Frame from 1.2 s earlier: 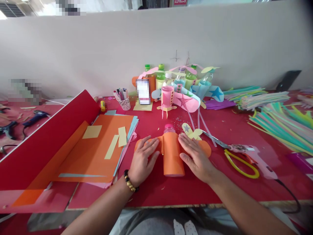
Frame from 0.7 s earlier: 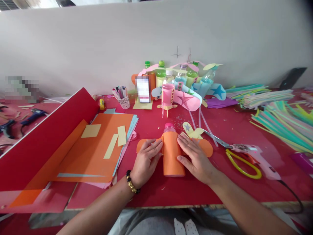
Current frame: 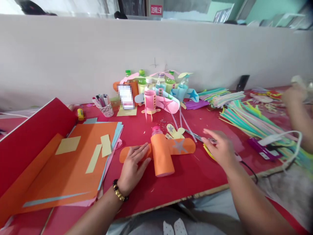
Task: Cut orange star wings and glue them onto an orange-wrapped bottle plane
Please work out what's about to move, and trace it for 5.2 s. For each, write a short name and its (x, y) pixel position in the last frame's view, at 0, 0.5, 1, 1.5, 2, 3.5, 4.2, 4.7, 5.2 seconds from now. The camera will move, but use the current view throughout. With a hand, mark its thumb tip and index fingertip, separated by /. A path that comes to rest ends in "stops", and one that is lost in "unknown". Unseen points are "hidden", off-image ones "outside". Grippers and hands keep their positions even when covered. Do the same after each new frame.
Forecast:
orange paper wing with star: (134, 153) (134, 153) (134, 153) (136, 154) (133, 163) (132, 172) (130, 173) stops
pink hot glue gun: (237, 157) (225, 145) (226, 145) (226, 147) hidden (161, 157) (167, 164) (172, 167) (171, 166)
left hand: (148, 158)/(150, 146) (148, 160)/(147, 144) (149, 161)/(148, 143) (150, 158)/(149, 144) (145, 154)/(142, 154) (145, 168)/(145, 166) (144, 170)/(144, 165) (143, 168)/(141, 165) (143, 171)/(143, 166)
right hand: (204, 138)/(204, 131) (224, 147)/(224, 144) (223, 146)/(227, 144) (228, 152)/(232, 153) unknown

